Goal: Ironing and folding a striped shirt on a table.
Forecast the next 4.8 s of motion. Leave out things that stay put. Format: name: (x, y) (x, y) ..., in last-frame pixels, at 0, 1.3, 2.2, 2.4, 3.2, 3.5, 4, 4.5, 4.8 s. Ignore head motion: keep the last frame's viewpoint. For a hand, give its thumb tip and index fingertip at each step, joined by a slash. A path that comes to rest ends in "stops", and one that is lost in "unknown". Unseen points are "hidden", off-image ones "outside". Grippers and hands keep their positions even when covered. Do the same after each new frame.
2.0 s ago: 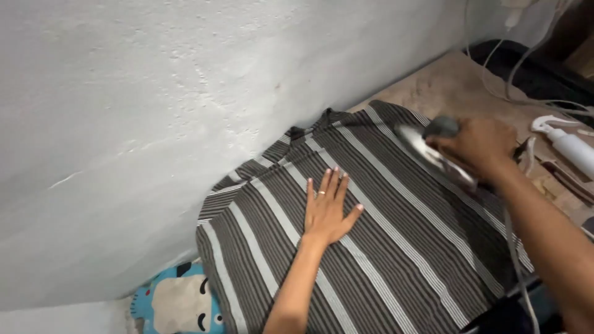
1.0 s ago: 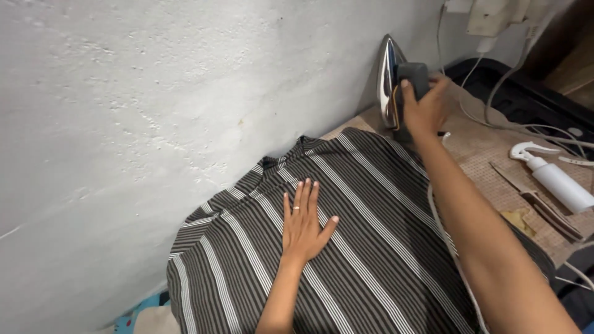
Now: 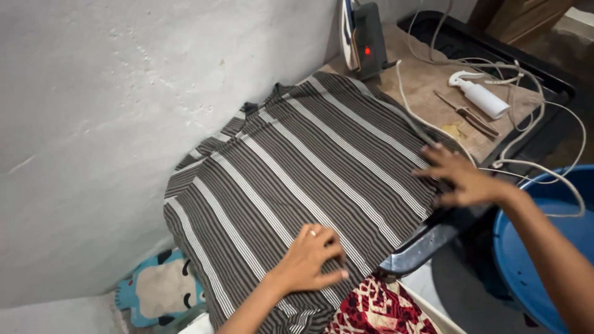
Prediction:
dark striped shirt: (302, 186) (281, 176) (273, 166) (269, 168) (270, 161) (276, 168) (285, 174) (288, 175) (287, 178)
left hand: (347, 274)/(337, 258) (228, 303)/(228, 267) (183, 281)/(191, 287) (176, 272)/(191, 266) (108, 306)/(87, 278) outside/(177, 300) (186, 309)/(160, 277) (303, 190)/(296, 170) (319, 168)/(311, 155)
right hand: (435, 205)/(413, 171) (410, 128)/(399, 124) (383, 139)/(381, 93) (378, 116)/(377, 96) (387, 87)/(385, 77) (375, 96)/(374, 99) (409, 102)/(417, 100) (429, 144)/(430, 142) (445, 121)/(448, 121)

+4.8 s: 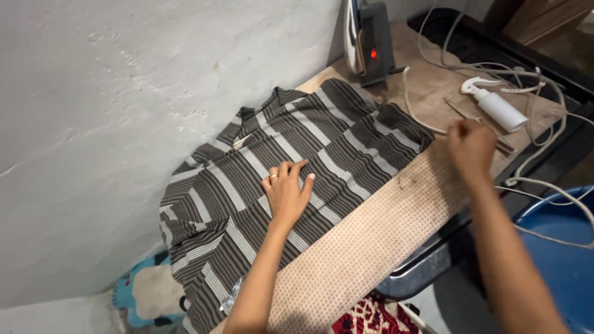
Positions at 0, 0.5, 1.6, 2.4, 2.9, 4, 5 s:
grey electric iron: (368, 39) (368, 39) (368, 39) (368, 39) (368, 39) (368, 39) (376, 176)
left hand: (313, 176)/(305, 161) (316, 157)/(312, 159) (310, 158)/(299, 161) (268, 192)/(258, 193) (245, 197)/(242, 199) (315, 195)/(305, 169) (299, 188)/(282, 160)
right hand: (451, 129)/(454, 128) (437, 125)/(435, 122) (375, 97)/(386, 97) (381, 147)/(379, 125) (275, 244)/(261, 222) (364, 85)/(367, 73) (362, 185)/(381, 163)

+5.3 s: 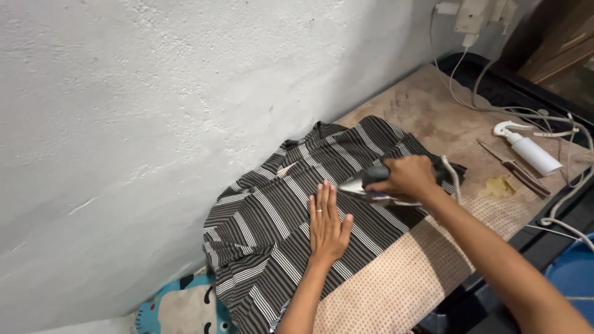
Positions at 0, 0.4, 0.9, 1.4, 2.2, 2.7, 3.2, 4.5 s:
grey electric iron: (385, 186) (406, 194) (438, 174) (427, 179) (334, 228) (302, 243) (392, 181) (284, 262)
left hand: (350, 213)/(331, 186) (363, 208)/(343, 181) (401, 220)/(389, 190) (350, 236)/(340, 206) (249, 250)/(252, 237) (239, 249)/(229, 229) (331, 242)/(325, 211) outside
right hand: (366, 194)/(391, 177) (381, 187)/(414, 191) (415, 163)/(449, 166) (410, 179)/(441, 172) (321, 244)/(338, 214) (284, 260)/(302, 232) (372, 183)/(397, 173) (270, 283)/(290, 250)

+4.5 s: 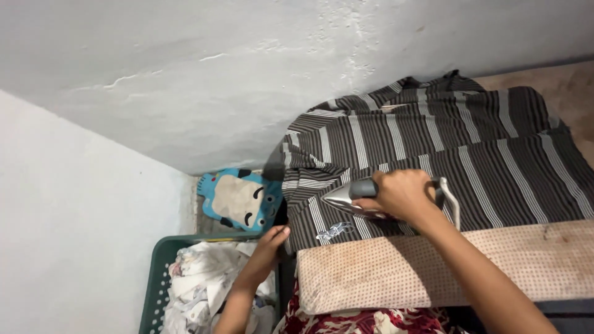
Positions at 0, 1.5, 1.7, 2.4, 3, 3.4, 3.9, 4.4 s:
grey electric iron: (374, 197) (317, 210) (363, 221) (564, 183) (429, 191) (465, 181) (548, 172) (490, 224)
left hand: (286, 230)/(292, 231) (254, 193)/(252, 182) (303, 178)/(301, 163) (404, 220)/(407, 186) (377, 197)/(368, 164) (401, 215)/(408, 181) (422, 210)/(428, 178) (422, 202)/(425, 171)
right hand: (356, 207)/(385, 189) (300, 218)/(325, 206) (345, 227)/(371, 213) (547, 168)/outside (406, 201)/(433, 184) (443, 176)/(473, 176) (537, 161)/(584, 168) (472, 240)/(489, 218)

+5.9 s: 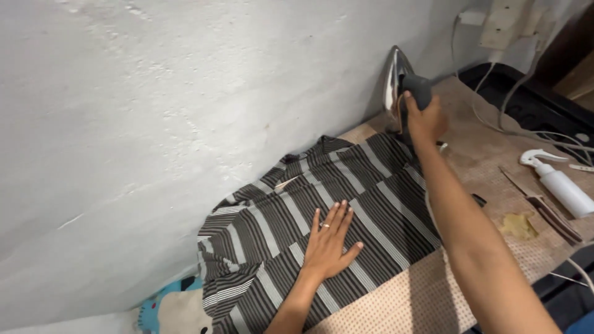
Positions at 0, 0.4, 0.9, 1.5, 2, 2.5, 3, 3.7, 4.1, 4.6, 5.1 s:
dark striped shirt: (320, 227) (320, 227) (330, 217) (328, 218) (312, 227) (310, 232) (314, 230) (328, 220) (329, 218) (320, 225) (318, 228)
left hand: (362, 243)/(349, 208) (311, 264)/(295, 230) (219, 300)/(238, 288) (160, 278)/(178, 260) (318, 283)/(313, 278) (234, 313)/(215, 265) outside (281, 295)/(272, 266) (274, 328)/(264, 282) outside outside
right hand: (406, 92)/(428, 99) (341, 169)/(360, 145) (252, 277)/(245, 248) (253, 275)/(249, 250) (338, 211)/(306, 227) (351, 275)/(338, 229) (392, 194)/(377, 180) (396, 196)/(409, 188) (404, 188)/(422, 178) (407, 167)/(418, 162) (420, 180)/(440, 176)

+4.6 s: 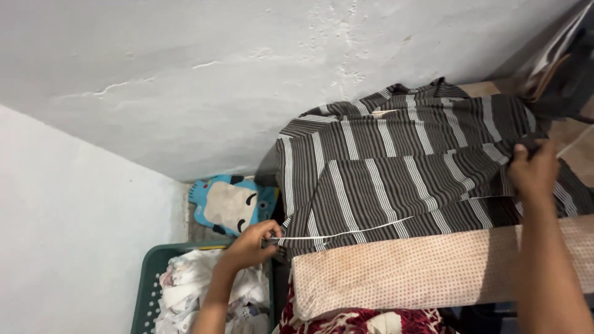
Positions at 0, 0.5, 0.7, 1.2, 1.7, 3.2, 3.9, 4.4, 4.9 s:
grey electric iron: (562, 70) (562, 70) (562, 70) (562, 70) (562, 70) (503, 180) (426, 200) (371, 176) (357, 194)
left hand: (275, 248)/(276, 237) (270, 248)/(268, 243) (290, 238)/(292, 213) (397, 210)/(404, 188) (413, 214)/(419, 184) (407, 190)/(404, 161) (333, 171)/(326, 148) (311, 200)/(298, 179) (269, 250)/(272, 235)
right hand: (521, 147)/(537, 146) (529, 164)/(556, 169) (533, 163)/(554, 167) (535, 166)/(543, 164) (557, 157)/(564, 156) (477, 180)/(514, 170) (407, 210)/(431, 188) (352, 180)/(381, 168) (343, 213)/(359, 187)

